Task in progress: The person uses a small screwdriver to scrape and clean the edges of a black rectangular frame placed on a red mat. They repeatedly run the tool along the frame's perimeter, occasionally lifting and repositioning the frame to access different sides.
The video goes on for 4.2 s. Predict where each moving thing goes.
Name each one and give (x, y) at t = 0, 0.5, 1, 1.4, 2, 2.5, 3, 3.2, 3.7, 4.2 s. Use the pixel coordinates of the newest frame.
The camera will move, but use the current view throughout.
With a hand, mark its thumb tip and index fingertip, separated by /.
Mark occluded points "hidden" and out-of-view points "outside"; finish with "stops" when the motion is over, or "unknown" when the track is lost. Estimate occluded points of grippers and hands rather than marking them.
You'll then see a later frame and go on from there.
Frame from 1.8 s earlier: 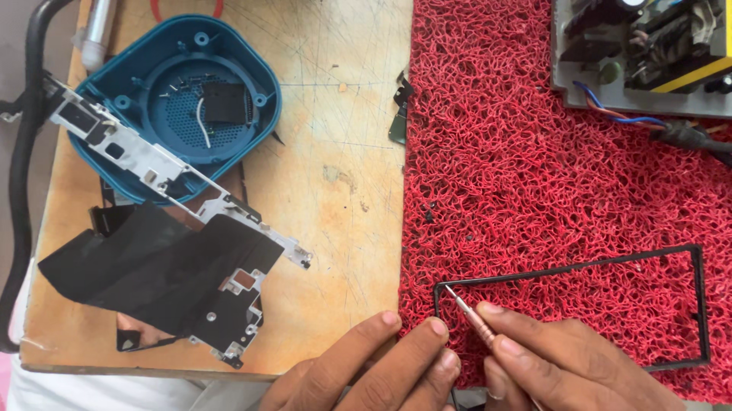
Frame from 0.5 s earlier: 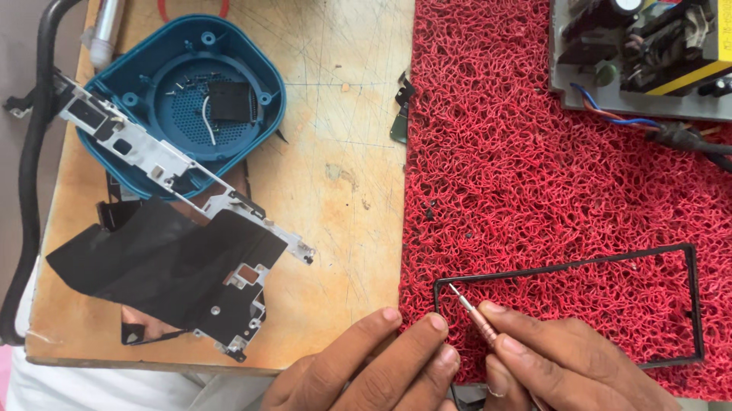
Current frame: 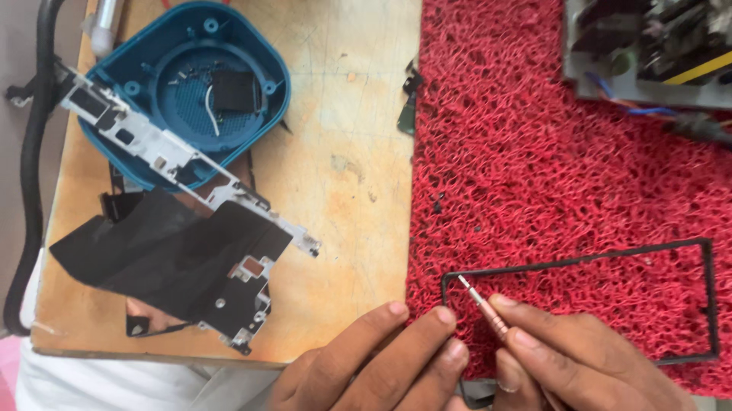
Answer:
small rose-gold screwdriver: (515, 348) (525, 368) (529, 367) (524, 371) (525, 368) (525, 367) (527, 367) (526, 365) (533, 371) (534, 363)
left hand: (455, 370)/(451, 339) (493, 385)/(455, 334) (487, 387)/(451, 334) (489, 393)/(452, 335) (488, 392)/(450, 337) (488, 392)/(450, 340) (490, 390)/(452, 338) (490, 391)/(451, 337) (491, 400)/(453, 344) (492, 392)/(454, 339)
right hand: (511, 366)/(511, 328) (500, 357)/(504, 321) (504, 369)/(508, 328) (492, 363)/(500, 321) (493, 362)/(496, 319) (507, 371)/(498, 319) (511, 373)/(496, 320) (519, 376)/(490, 314) (517, 386)/(501, 321) (521, 377)/(511, 318)

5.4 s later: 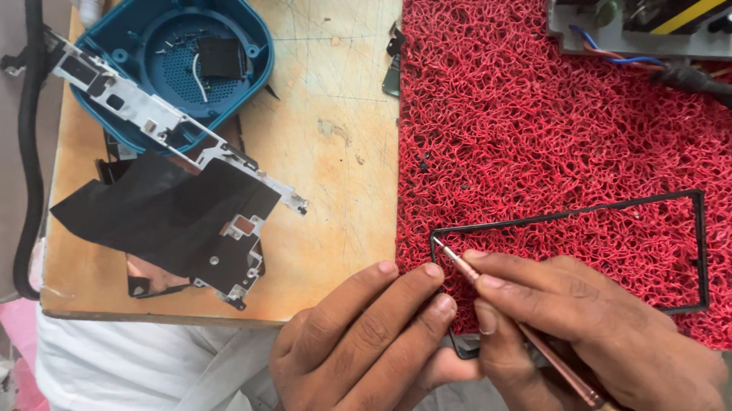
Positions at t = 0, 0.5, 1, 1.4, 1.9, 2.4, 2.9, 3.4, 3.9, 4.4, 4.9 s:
small rose-gold screwdriver: (522, 325) (535, 321) (530, 326) (538, 324) (544, 324) (535, 321) (533, 324) (542, 330) (530, 325) (535, 325) (530, 318)
right hand: (515, 337)/(501, 272) (533, 315)/(502, 262) (510, 335)/(503, 273) (559, 353)/(516, 290) (500, 299)/(503, 263) (491, 298)/(497, 263) (492, 309)/(495, 267) (498, 301)/(501, 266) (492, 305)/(493, 261) (500, 316)/(495, 273) (506, 314)/(497, 263)

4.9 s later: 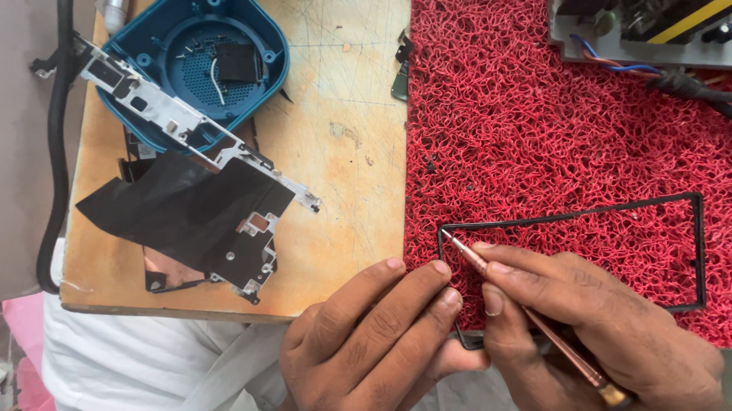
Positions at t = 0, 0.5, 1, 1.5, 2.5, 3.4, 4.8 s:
black rectangular phone frame: (573, 268) (569, 269) (569, 266) (568, 261) (573, 267) (572, 261) (648, 357)
small rose-gold screwdriver: (532, 315) (540, 316) (535, 313) (525, 304) (528, 312) (571, 305) outside
left hand: (481, 337)/(449, 292) (481, 340)/(446, 292) (479, 333)/(448, 288) (471, 324)/(445, 286) (476, 337)/(442, 297) (477, 329)/(440, 286) outside/(472, 288)
right hand: (508, 311)/(499, 262) (495, 295)/(502, 262) (490, 279)/(497, 256) (488, 267)/(495, 246) (486, 276)/(505, 254) (532, 283)/(539, 261) outside

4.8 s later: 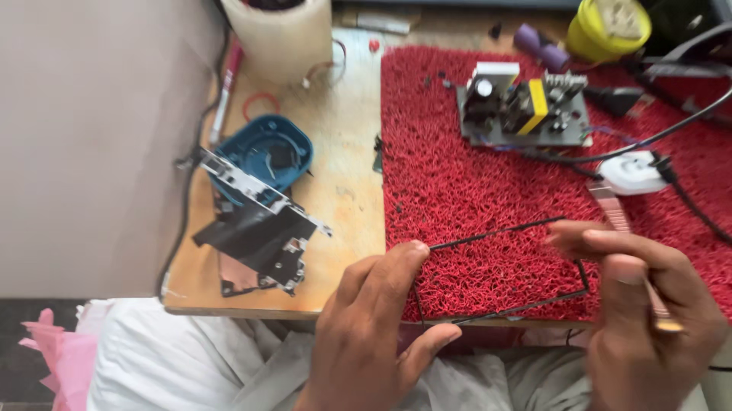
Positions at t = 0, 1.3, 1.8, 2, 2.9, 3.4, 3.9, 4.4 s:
black rectangular phone frame: (501, 274) (533, 351) (535, 216) (529, 233) (470, 200) (475, 202) (460, 193) (456, 200)
small rose-gold screwdriver: (643, 280) hidden (614, 335) (633, 321) (671, 259) (652, 281) (610, 274) (601, 264)
left hand: (458, 331)/(415, 245) (410, 295)/(384, 244) (494, 307)/(500, 263) (499, 301)/(469, 233) (499, 296)/(489, 270) (519, 302)/(540, 200) (494, 284)/(518, 189) (474, 298)/(489, 278)
right hand: (599, 261)/(581, 246) outside (587, 322)/(591, 327) (606, 314)/(604, 308) (669, 268)/(681, 249) (632, 264)/(598, 266) (573, 260)/(555, 272) (569, 259)/(552, 269)

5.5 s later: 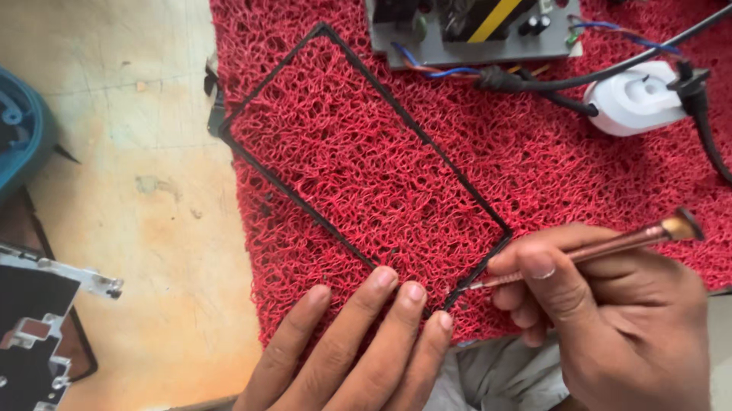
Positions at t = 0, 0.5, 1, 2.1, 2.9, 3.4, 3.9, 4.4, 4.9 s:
black rectangular phone frame: (368, 169) (376, 167) (373, 173) (376, 177) (380, 173) (325, 374) (318, 346) (302, 306) (309, 327)
small rose-gold screwdriver: (575, 256) (559, 273) (561, 275) (591, 278) (601, 286) (508, 277) (534, 350) (487, 367) (491, 362)
left hand: (415, 337)/(436, 311) (413, 338)/(434, 303) (410, 344)/(420, 316) (413, 336)/(421, 317) (422, 351)/(430, 341) outside/(446, 301) (485, 346)/(438, 236) (454, 298)/(408, 207) (467, 334)/(411, 212)
right hand: (535, 256)/(512, 263) (509, 274)/(489, 281) (509, 275)/(496, 281) (582, 270)/(545, 281) (531, 244)/(566, 229) (455, 238)/(459, 203) (523, 358)/(537, 332) (510, 375)/(500, 363) (511, 353)/(494, 348)

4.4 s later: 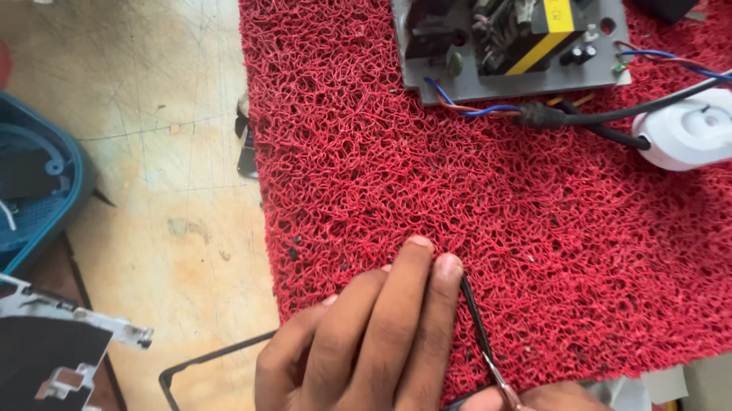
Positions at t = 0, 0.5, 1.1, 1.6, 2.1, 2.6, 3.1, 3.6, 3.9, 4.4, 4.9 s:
black rectangular phone frame: (326, 368) (333, 386) (337, 393) (335, 398) (335, 383) (336, 383) (336, 385) (341, 387) (341, 389) (342, 394) (345, 387)
small rose-gold screwdriver: (509, 395) (514, 391) (504, 387) outside (517, 408) outside (525, 409) (518, 405) (523, 403) (527, 392) (529, 381)
left hand: (485, 362)/(434, 258) (498, 395)/(437, 265) (486, 403)/(443, 270) (483, 407)/(445, 274) (481, 390)/(439, 265) (480, 404)/(436, 268) (481, 403)/(439, 265) (487, 410)/(445, 269) outside/(445, 272) (481, 408)/(447, 272) (486, 408)/(440, 279)
right hand: (534, 406)/(523, 391) (535, 382)/(516, 375) (515, 389)/(506, 365) outside/(511, 377) outside/(518, 375) outside/(511, 373) (514, 403)/(528, 371) (502, 404)/(512, 367) (495, 388)/(520, 361) (493, 374)/(515, 332) (497, 357)/(522, 322)

